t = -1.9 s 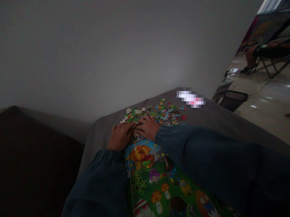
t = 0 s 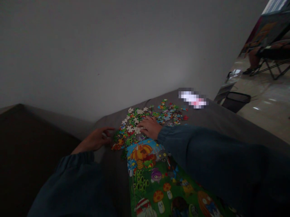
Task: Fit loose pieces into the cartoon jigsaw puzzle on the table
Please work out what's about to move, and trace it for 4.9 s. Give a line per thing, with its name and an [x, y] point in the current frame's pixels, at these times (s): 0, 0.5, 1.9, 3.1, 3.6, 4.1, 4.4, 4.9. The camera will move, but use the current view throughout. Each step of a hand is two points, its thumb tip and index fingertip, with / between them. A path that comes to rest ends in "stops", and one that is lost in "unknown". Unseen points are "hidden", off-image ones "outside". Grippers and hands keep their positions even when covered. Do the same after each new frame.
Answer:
pile of loose jigsaw pieces: [149, 121] [150, 120] [149, 120] [139, 126] stops
left hand: [113, 141]/[115, 132] [133, 130]/[134, 128] [125, 120]/[125, 116] [116, 121]/[120, 119] [118, 122]/[121, 119] [128, 127]/[127, 121] [129, 129]/[128, 128] [127, 129]/[127, 129]
right hand: [140, 131]/[138, 128] [137, 134]/[136, 130] [141, 126]/[138, 126] [136, 121]/[137, 121] [131, 128]/[131, 122] [134, 132]/[133, 125] [132, 133]/[130, 127] [133, 129]/[134, 125]

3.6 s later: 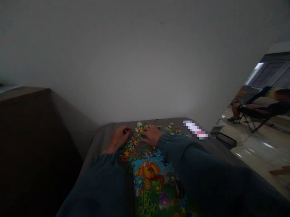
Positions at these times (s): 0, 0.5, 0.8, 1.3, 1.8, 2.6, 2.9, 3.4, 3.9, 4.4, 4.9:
left hand: [131, 131]/[132, 130] [139, 139]/[137, 133] [139, 142]/[137, 140] [137, 141]/[136, 140] [137, 137]/[137, 137] [136, 137]/[137, 136] [136, 137]/[137, 136] [136, 138]/[137, 136] [135, 138]/[137, 135] [132, 129]/[131, 127] [127, 127]/[130, 125]
right hand: [141, 140]/[142, 135] [143, 146]/[143, 138] [140, 146]/[139, 140] [143, 142]/[143, 138] [148, 127]/[148, 124] [153, 125]/[152, 123] [152, 125]/[152, 123] [148, 123]/[148, 121] [139, 125]/[139, 122] [140, 126]/[139, 124] [135, 132]/[135, 129]

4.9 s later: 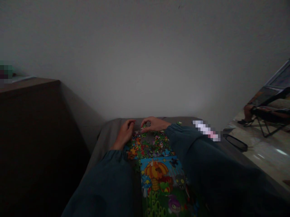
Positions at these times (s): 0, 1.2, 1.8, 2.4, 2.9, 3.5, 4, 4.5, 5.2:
right hand: [142, 128]/[142, 126] [142, 131]/[142, 127] [147, 124]/[146, 120] [172, 121]/[170, 119] [183, 132]/[178, 125] [178, 130]/[174, 124] [178, 133]/[175, 122] [165, 130]/[162, 122] [164, 131]/[163, 123]

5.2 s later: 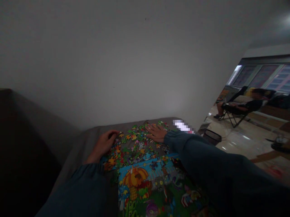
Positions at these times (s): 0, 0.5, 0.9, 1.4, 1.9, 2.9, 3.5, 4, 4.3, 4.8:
pile of loose jigsaw pieces: [140, 143] [140, 143] [140, 144] [138, 143] [140, 141] [137, 141] [136, 142] [145, 139] stops
left hand: [117, 134]/[119, 133] [117, 134]/[119, 133] [117, 134]/[120, 133] [96, 127]/[103, 125] [92, 128]/[100, 126] [95, 128]/[103, 127] [97, 128]/[104, 127] [123, 124]/[125, 123] [168, 183]/[169, 161] [146, 160]/[146, 143]
right hand: [146, 136]/[145, 127] [143, 136]/[142, 124] [142, 137]/[142, 129] [112, 150]/[113, 136] [109, 142]/[111, 133] [117, 165]/[106, 159] [131, 145]/[124, 134] [179, 154]/[172, 148] [179, 157]/[172, 153] [177, 161]/[170, 152]

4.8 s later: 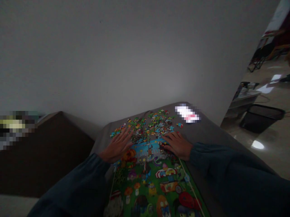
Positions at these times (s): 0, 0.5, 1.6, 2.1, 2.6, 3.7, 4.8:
cartoon jigsaw puzzle board: [148, 184] [149, 185] [155, 200] [153, 187] stops
left hand: [131, 146]/[134, 133] [114, 171]/[117, 154] [127, 138]/[129, 131] [132, 134]/[133, 126] [157, 129]/[154, 121] [159, 124]/[156, 116] [125, 136]/[127, 135]
right hand: [164, 147]/[161, 139] [164, 148]/[161, 141] [166, 155]/[162, 146] [165, 148]/[163, 143] [175, 126]/[171, 123] [168, 135]/[166, 125] [170, 141]/[165, 139]

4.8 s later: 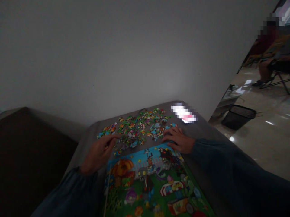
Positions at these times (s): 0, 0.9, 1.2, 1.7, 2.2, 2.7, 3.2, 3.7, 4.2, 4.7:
left hand: [116, 141]/[119, 139] [109, 139]/[108, 141] [110, 140]/[109, 141] [109, 145]/[112, 141] [115, 147]/[117, 142] [112, 146]/[114, 140] [101, 149]/[104, 142] [108, 151]/[111, 143] [125, 150]/[124, 146] [120, 144]/[119, 144]
right hand: [168, 144]/[162, 142] [168, 136]/[170, 137] [168, 136]/[169, 136] [167, 135]/[169, 136] [167, 135]/[164, 135] [168, 135]/[163, 134] [168, 139]/[162, 138] [168, 140]/[163, 139] [165, 142]/[160, 143] [166, 142]/[161, 142]

